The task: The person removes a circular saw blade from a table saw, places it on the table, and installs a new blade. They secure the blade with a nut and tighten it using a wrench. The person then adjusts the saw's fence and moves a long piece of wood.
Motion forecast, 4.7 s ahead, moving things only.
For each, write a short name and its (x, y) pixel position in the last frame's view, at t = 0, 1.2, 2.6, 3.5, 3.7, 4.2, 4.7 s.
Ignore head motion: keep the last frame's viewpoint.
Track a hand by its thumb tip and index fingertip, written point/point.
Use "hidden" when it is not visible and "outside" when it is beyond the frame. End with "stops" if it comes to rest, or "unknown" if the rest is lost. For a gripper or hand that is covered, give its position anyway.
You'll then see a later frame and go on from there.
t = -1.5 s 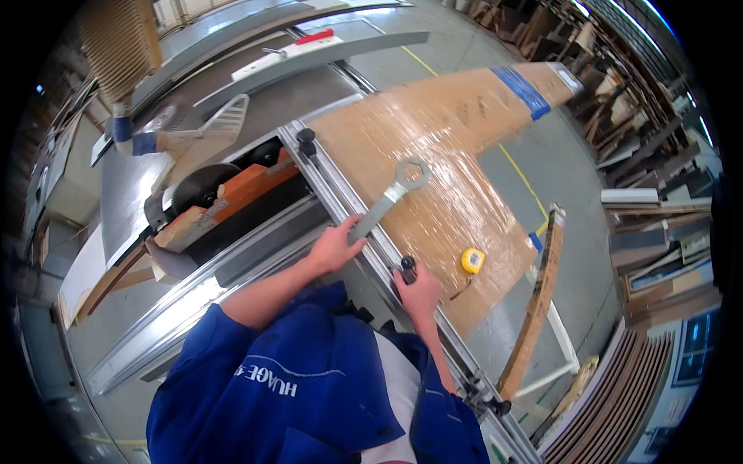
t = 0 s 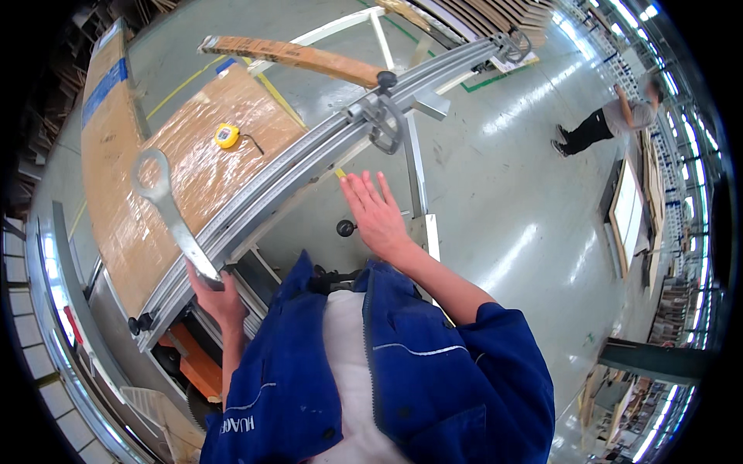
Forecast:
large flat metal ring wrench: (173, 218) (497, 121) (524, 121) hidden hidden hidden hidden
metal locking rod with black ball knob: (362, 224) (539, 188) (560, 145) hidden hidden hidden hidden
left hand: (222, 272)/(186, 259) (456, 99)/(470, 90) (509, 114)/(500, 104) (538, 93)/(533, 91) (536, 70)/(532, 69) (497, 46)/(493, 45) (452, 37)/(443, 39)
right hand: (362, 208)/(347, 178) (550, 170)/(548, 184) (560, 131)/(558, 138) (539, 172)/(538, 181) (551, 145)/(551, 153) (533, 83)/(535, 90) (481, 27)/(485, 31)

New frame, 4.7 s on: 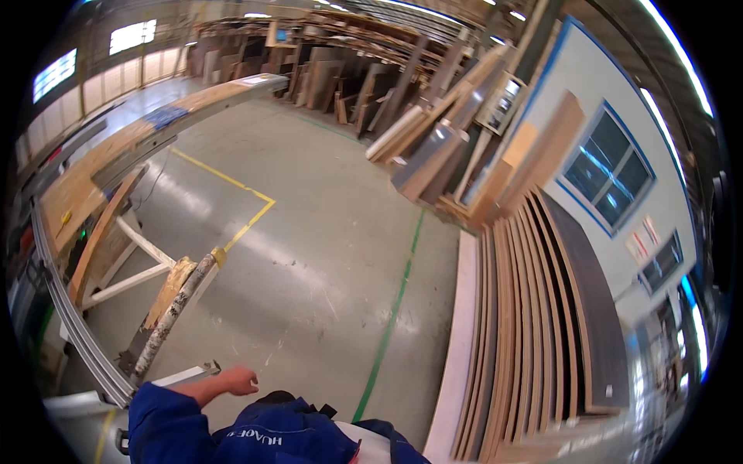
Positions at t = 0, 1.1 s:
left hand: (259, 390)/(256, 382) (259, 233)/(260, 239)
right hand: (403, 420)/(403, 429) (366, 248)/(369, 253)

